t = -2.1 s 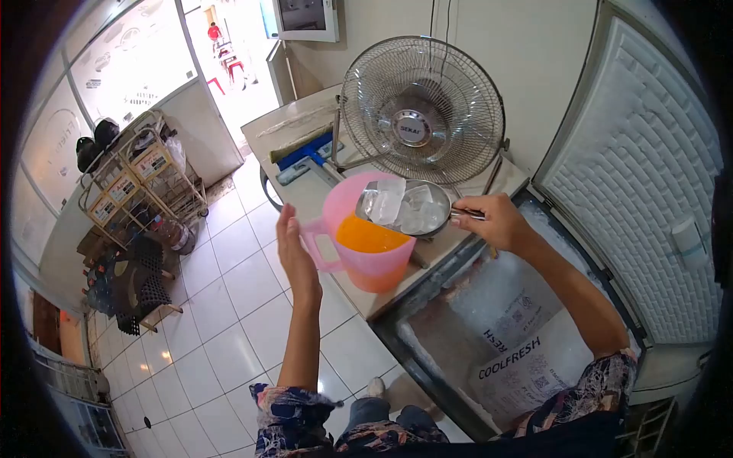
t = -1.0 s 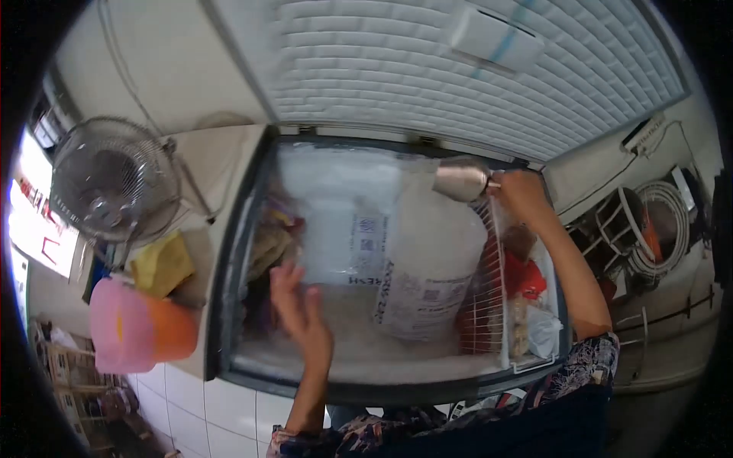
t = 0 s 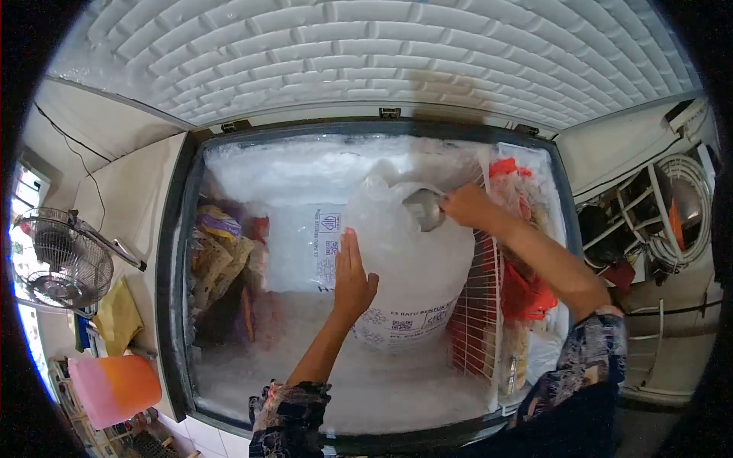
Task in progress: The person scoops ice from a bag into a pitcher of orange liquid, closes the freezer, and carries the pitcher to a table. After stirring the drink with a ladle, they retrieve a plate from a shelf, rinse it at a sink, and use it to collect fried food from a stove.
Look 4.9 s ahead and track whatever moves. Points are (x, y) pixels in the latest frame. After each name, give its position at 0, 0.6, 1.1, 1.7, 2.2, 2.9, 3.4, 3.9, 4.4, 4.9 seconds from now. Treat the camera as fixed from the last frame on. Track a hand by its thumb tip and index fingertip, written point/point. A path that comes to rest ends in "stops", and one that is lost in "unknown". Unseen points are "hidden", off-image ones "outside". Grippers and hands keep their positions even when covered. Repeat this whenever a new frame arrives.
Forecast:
metal ice scoop: (425, 210) (407, 215) (407, 224) (405, 222) (414, 240) (423, 235) (417, 234) (418, 234) (434, 232) (434, 225)
left hand: (369, 271)/(358, 231) (378, 266)/(358, 233) (382, 264)/(362, 234) unknown
right hand: (451, 207)/(448, 201) (432, 215)/(433, 208) (427, 228)/(429, 216) (424, 229)/(427, 219) (436, 250)/(429, 243) (449, 256)/(443, 243) (450, 254)/(444, 243) (446, 254)/(447, 247) (466, 255)/(468, 245) (470, 251)/(473, 240)

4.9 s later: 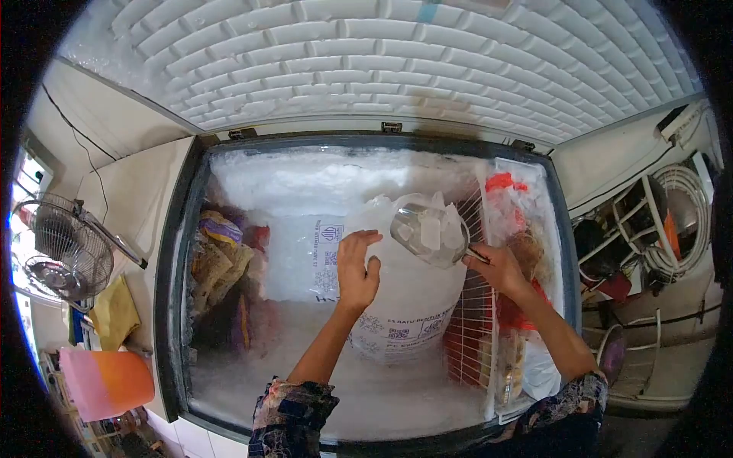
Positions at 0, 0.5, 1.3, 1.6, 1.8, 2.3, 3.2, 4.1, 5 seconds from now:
metal ice scoop: (432, 234) (417, 232) (354, 218) (132, 316) (75, 352) (60, 377) (273, 190) (425, 206) (412, 241)
left hand: (373, 256)/(381, 236) (373, 242)/(368, 217) (252, 268)/(240, 230) (117, 414)/(100, 374) unknown
right hand: (466, 258)/(470, 249) (449, 256)/(451, 247) (429, 249)/(444, 237) (149, 359)/(174, 322) (75, 374)/(85, 349) (60, 377)/(55, 361) (333, 262)/(364, 235) (445, 201)/(446, 200) (434, 244)/(435, 238)

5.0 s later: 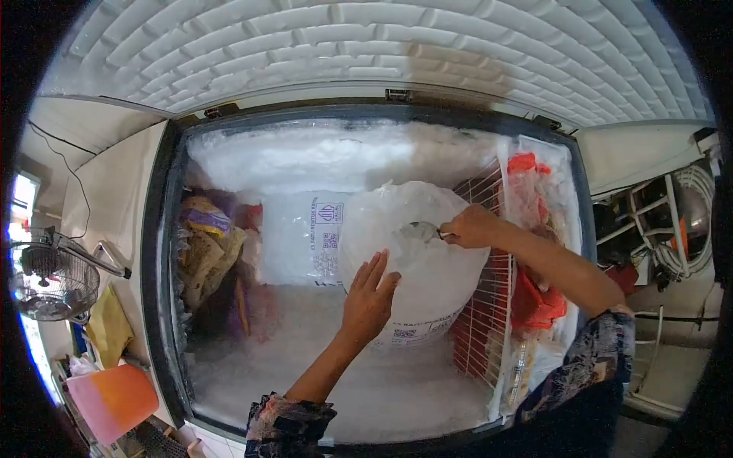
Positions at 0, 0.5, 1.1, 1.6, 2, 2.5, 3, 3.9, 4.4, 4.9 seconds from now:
metal ice scoop: (421, 232) (420, 234) (436, 235) (436, 239) (441, 236) (447, 232) (459, 245) (87, 425) hidden hidden
left hand: (391, 281)/(393, 274) (387, 278)/(391, 269) (414, 282)/(417, 272) (411, 292)/(421, 276) (416, 295)/(429, 276) (422, 303)/(442, 282) (387, 291)/(394, 278) unknown
right hand: (447, 238)/(449, 230) (445, 239)/(446, 232) (461, 249)/(458, 237) (467, 248)/(463, 235) (477, 247)/(475, 235) (483, 247)/(483, 235) (512, 268)/(510, 245) unknown

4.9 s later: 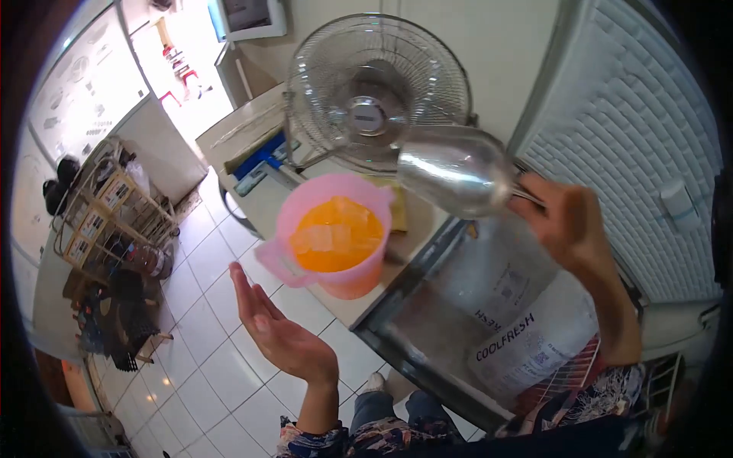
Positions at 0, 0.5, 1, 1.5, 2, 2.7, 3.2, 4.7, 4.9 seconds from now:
metal ice scoop: (457, 172) (614, 298) (590, 292) (581, 304) (580, 307) (581, 307) (579, 307) (591, 298) (598, 293)
left hand: (255, 314)/(233, 270) (580, 301)/(586, 288) (574, 300)/(568, 283) (572, 305)/(569, 286) (582, 303)/(580, 295) (574, 306)/(573, 304) (576, 306)/(582, 298) (598, 289)/(601, 283) (602, 285)/(604, 279)
right hand: (516, 200)/(523, 190) (626, 310)/(628, 303) (597, 300)/(596, 299) (589, 313)/(590, 310) (586, 314)/(585, 311) (590, 316)/(587, 314) (589, 318)/(584, 316) (600, 310)/(596, 314) (607, 305)/(602, 309)

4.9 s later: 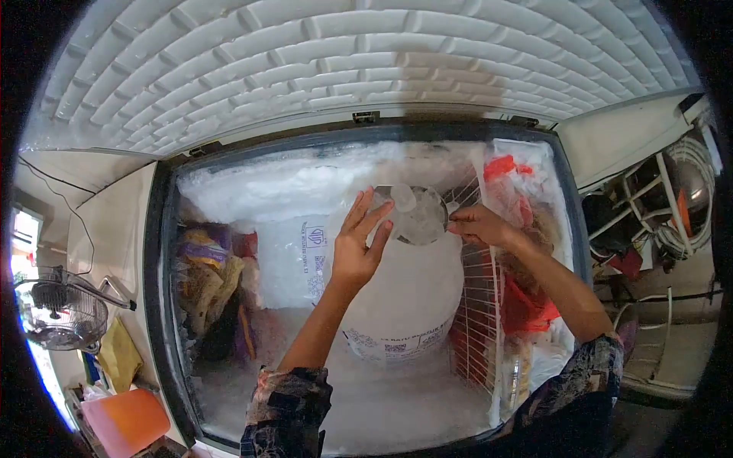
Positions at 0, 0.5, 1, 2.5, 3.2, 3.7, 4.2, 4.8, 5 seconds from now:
metal ice scoop: (415, 214) (400, 219) (125, 373) hidden hidden (127, 331) (411, 218) (393, 221) (406, 228)
left hand: (389, 221)/(390, 202) (351, 238)/(352, 204) unknown
right hand: (448, 225)/(450, 231) (452, 229)/(461, 237) (134, 407)/(168, 407) unknown

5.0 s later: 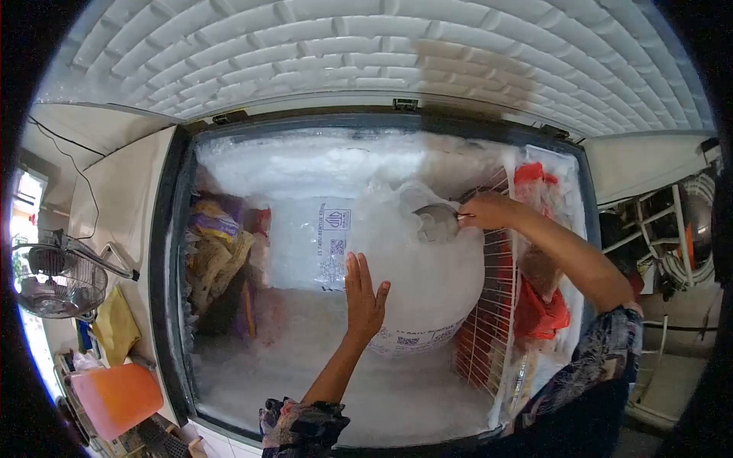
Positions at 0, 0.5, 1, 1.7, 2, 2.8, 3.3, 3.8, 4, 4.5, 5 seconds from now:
metal ice scoop: (436, 221) (432, 234) (435, 247) (434, 256) (427, 250) (432, 238) (449, 234) (411, 270) (288, 339) (89, 417) hidden
right hand: (460, 222)/(465, 215) (455, 239)/(452, 233) (458, 256)/(454, 251) (464, 266)/(460, 268) (459, 260)/(456, 261) (464, 252)/(465, 261) (484, 253)/(482, 260) (476, 289)/(480, 294) (364, 378)/(403, 369) unknown

